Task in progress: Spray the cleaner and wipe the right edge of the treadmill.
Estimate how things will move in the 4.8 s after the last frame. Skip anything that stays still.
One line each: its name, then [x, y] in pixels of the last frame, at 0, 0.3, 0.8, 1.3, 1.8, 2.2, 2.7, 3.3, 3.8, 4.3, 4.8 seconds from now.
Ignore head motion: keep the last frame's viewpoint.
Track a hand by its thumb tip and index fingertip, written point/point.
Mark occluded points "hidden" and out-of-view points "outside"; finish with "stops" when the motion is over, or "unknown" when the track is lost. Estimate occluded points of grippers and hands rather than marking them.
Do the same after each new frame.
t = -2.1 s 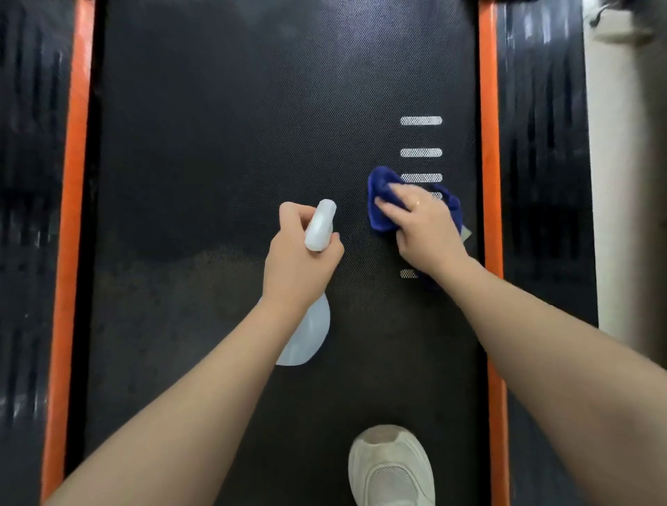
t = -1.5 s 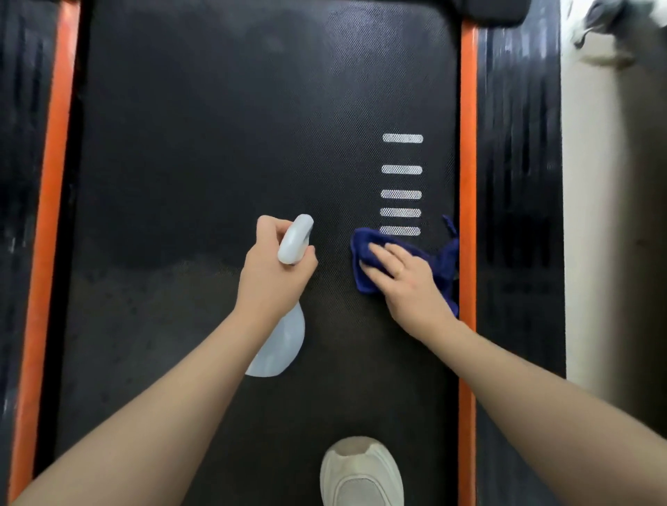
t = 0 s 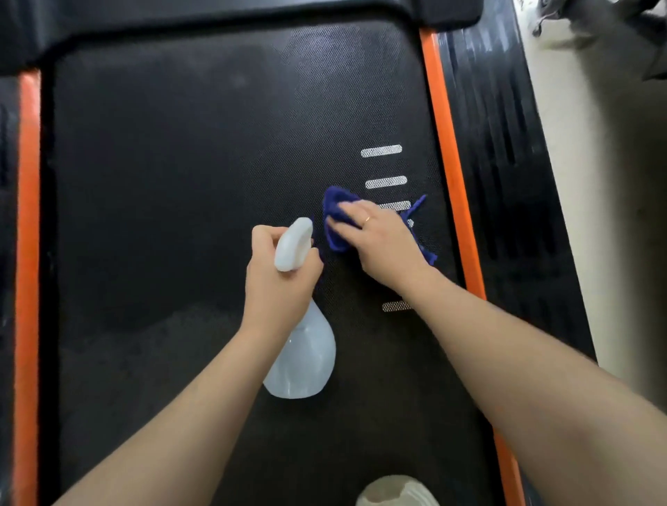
translucent white spray bottle: [299, 329] [302, 329] [312, 337] [309, 349] [307, 347] [294, 347] [265, 372] [187, 379] [112, 473] [129, 497] outside
dark blue cloth: [367, 224] [369, 225] [404, 190] [409, 264] [399, 251] [373, 233] [366, 232] [260, 270] [186, 321] [199, 301] [135, 346]
left hand: [314, 248]/[296, 239] [318, 248]/[300, 238] [332, 256]/[319, 246] [327, 269]/[312, 256] [320, 271]/[304, 257] [295, 272]/[277, 259] [261, 296]/[243, 285] [169, 307]/[144, 297] [60, 403]/[25, 412] [116, 395]/[82, 391] outside
right hand: [351, 237]/[336, 227] [363, 240]/[343, 233] [404, 203]/[390, 186] [381, 281]/[368, 275] [388, 268]/[371, 257] [356, 246]/[344, 236] [336, 247]/[328, 233] [250, 296]/[231, 291] [169, 336]/[145, 328] [201, 306]/[169, 280] [132, 382]/[112, 385]

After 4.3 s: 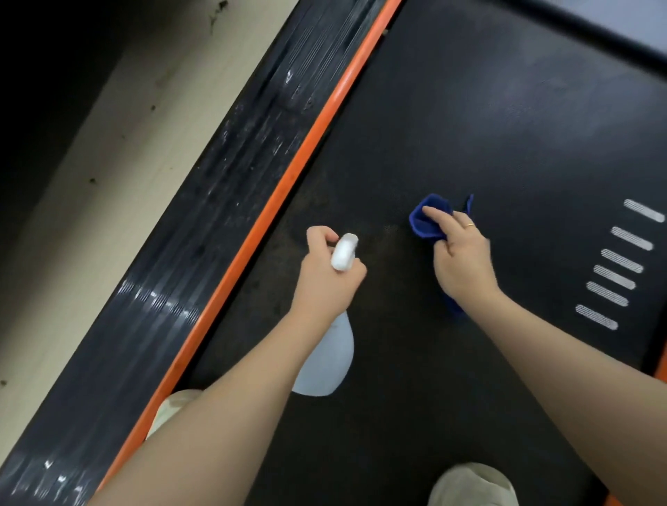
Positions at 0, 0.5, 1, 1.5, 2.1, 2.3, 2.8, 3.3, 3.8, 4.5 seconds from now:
translucent white spray bottle: [328, 334] [256, 292] [251, 286] [253, 287] [264, 292] [271, 295] [277, 296] [298, 309] [312, 314] [310, 312]
dark blue cloth: [442, 230] [344, 230] [364, 194] [343, 235] [376, 218] [380, 259] [379, 253] [425, 224] [419, 263] [405, 225]
left hand: [358, 256]/[339, 237] [273, 212]/[249, 196] [264, 212]/[244, 197] [266, 211]/[247, 198] [290, 221]/[273, 203] [303, 223]/[288, 204] [312, 229]/[300, 213] [352, 257]/[342, 235] [354, 250]/[344, 234] [354, 249]/[344, 232]
right hand: [443, 234]/[429, 199] [324, 254]/[306, 246] [339, 197]/[335, 185] [314, 254]/[300, 242] [368, 226]/[353, 206] [354, 281]/[331, 251] [376, 264]/[356, 250] [411, 239]/[401, 224] [392, 280]/[380, 266] [388, 253]/[388, 216]

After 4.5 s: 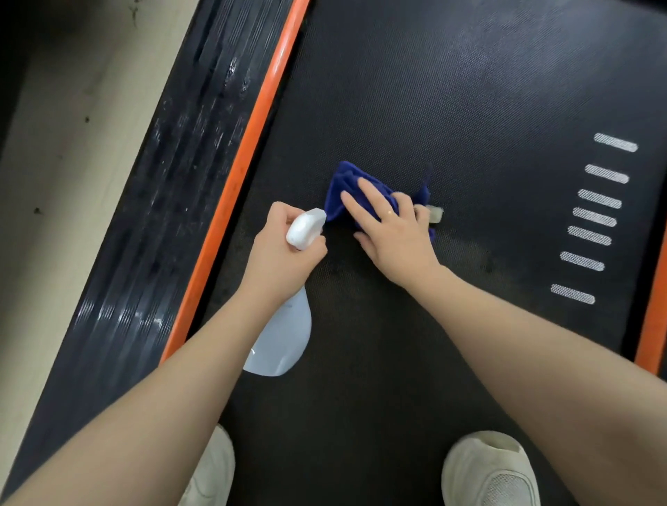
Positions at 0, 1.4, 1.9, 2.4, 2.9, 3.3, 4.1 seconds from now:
translucent white spray bottle: [285, 312] [298, 315] [323, 308] [336, 309] [420, 351] [430, 350] [361, 320]
dark blue cloth: [373, 200] [385, 254] [403, 271] [466, 219] [580, 315] [570, 302] [411, 249]
left hand: [320, 236]/[306, 220] [337, 245]/[326, 230] [361, 240]/[351, 221] [389, 244]/[378, 222] [490, 293]/[476, 273] [475, 276]/[452, 249] [370, 240]/[343, 213]
right hand: [361, 234]/[354, 194] [379, 298]/[372, 251] [402, 300]/[391, 261] [445, 244]/[457, 209] [609, 294]/[588, 273] [599, 280]/[585, 257] [391, 284]/[391, 240]

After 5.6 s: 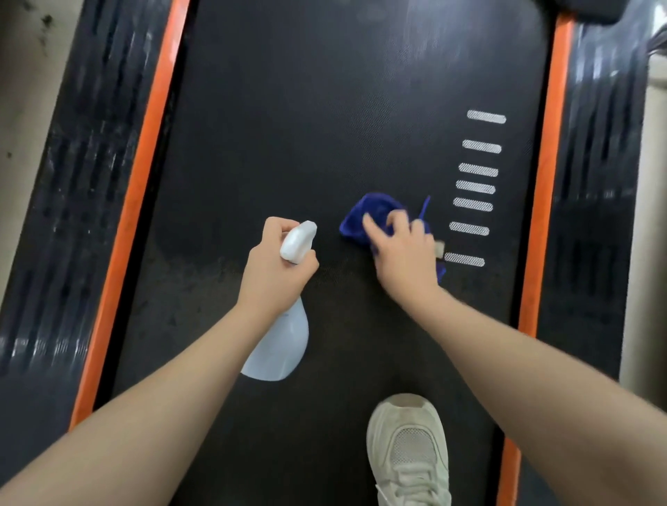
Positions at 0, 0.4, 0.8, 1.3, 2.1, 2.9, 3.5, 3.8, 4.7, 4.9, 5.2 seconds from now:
translucent white spray bottle: [283, 320] [282, 320] [294, 324] [316, 337] [399, 310] [421, 354] [401, 306] [406, 304] [384, 303] [375, 305] [338, 316]
dark blue cloth: [386, 228] [386, 241] [390, 234] [428, 275] [490, 266] [538, 317] [485, 230] [486, 253] [457, 239] [431, 267] [440, 233]
left hand: [310, 252]/[299, 231] [302, 250]/[290, 229] [324, 255]/[313, 233] [366, 270]/[352, 250] [434, 243]/[419, 217] [471, 306]/[471, 276] [434, 246]/[429, 229] [447, 246]/[438, 227] [411, 244]/[405, 220] [402, 244]/[394, 216] [362, 253]/[357, 227]
right hand: [376, 252]/[370, 221] [383, 269]/[377, 236] [383, 255]/[377, 222] [415, 297]/[412, 263] [496, 294]/[491, 262] [559, 307]/[556, 291] [491, 249]/[481, 222] [497, 274]/[491, 249] [454, 253]/[448, 224] [410, 287]/[404, 254] [421, 255]/[422, 219]

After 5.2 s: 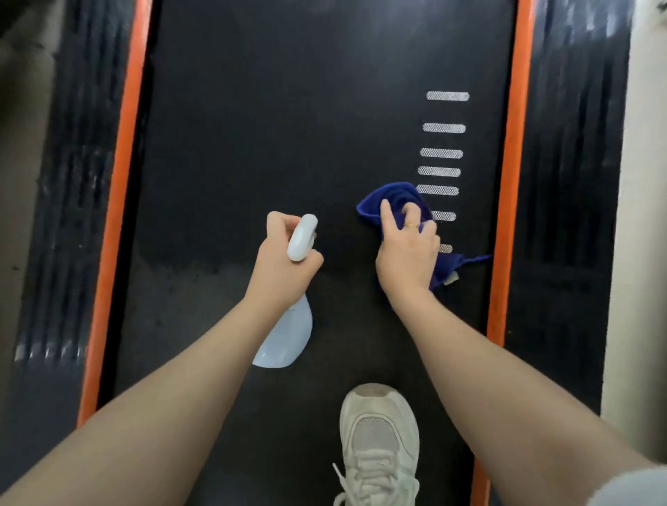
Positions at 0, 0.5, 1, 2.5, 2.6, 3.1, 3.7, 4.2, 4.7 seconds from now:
translucent white spray bottle: [289, 312] [215, 312] [213, 305] [127, 356] [124, 359] [91, 329] [85, 330] [93, 343] [105, 344]
dark blue cloth: [406, 222] [363, 230] [322, 254] [224, 260] [217, 260] [171, 269] [171, 258] [170, 285] [190, 285]
left hand: [312, 250]/[302, 225] [245, 256]/[237, 231] [244, 245]/[233, 220] [132, 276]/[115, 273] [140, 281]/[123, 274] [76, 255]/[48, 248] [69, 260]/[37, 252] [81, 272]/[59, 265] [111, 269]/[93, 256]
right hand: [389, 246]/[387, 209] [355, 246]/[346, 207] [311, 266]/[303, 229] [216, 238]/[211, 209] [208, 244]/[200, 213] [157, 268]/[135, 253] [157, 287]/[138, 272] [174, 297]/[138, 290] [192, 279]/[157, 265]

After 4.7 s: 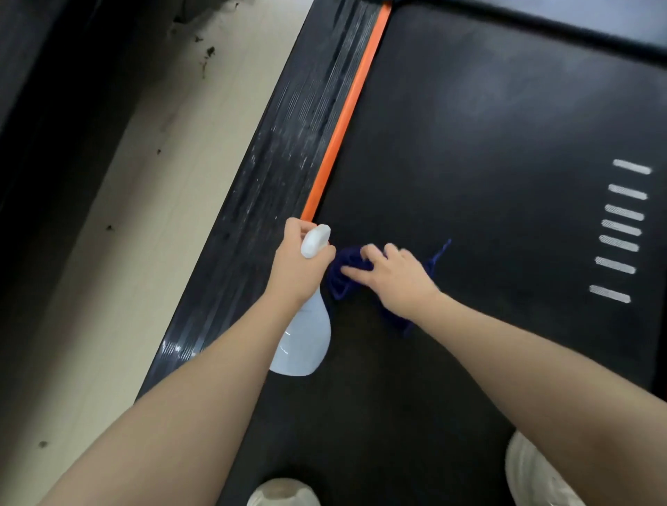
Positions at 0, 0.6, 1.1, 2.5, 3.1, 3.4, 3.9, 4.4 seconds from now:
translucent white spray bottle: [305, 317] [308, 316] [303, 313] [299, 268] [244, 275] [241, 256] [223, 340] [234, 378]
dark blue cloth: [370, 279] [403, 249] [364, 287] [363, 229] [277, 207] [299, 132] [252, 260] [294, 202]
left hand: [333, 244]/[317, 228] [333, 244]/[317, 225] [318, 240]/[304, 226] [273, 194]/[251, 192] [216, 201]/[196, 200] [216, 178]/[200, 178] [193, 265]/[172, 268] [205, 302]/[190, 300]
right hand: [374, 273]/[341, 253] [395, 257]/[379, 224] [348, 305]/[316, 279] [368, 203]/[355, 179] [262, 221]/[243, 216] [274, 133]/[263, 117] [228, 302]/[215, 299] [303, 211]/[283, 198]

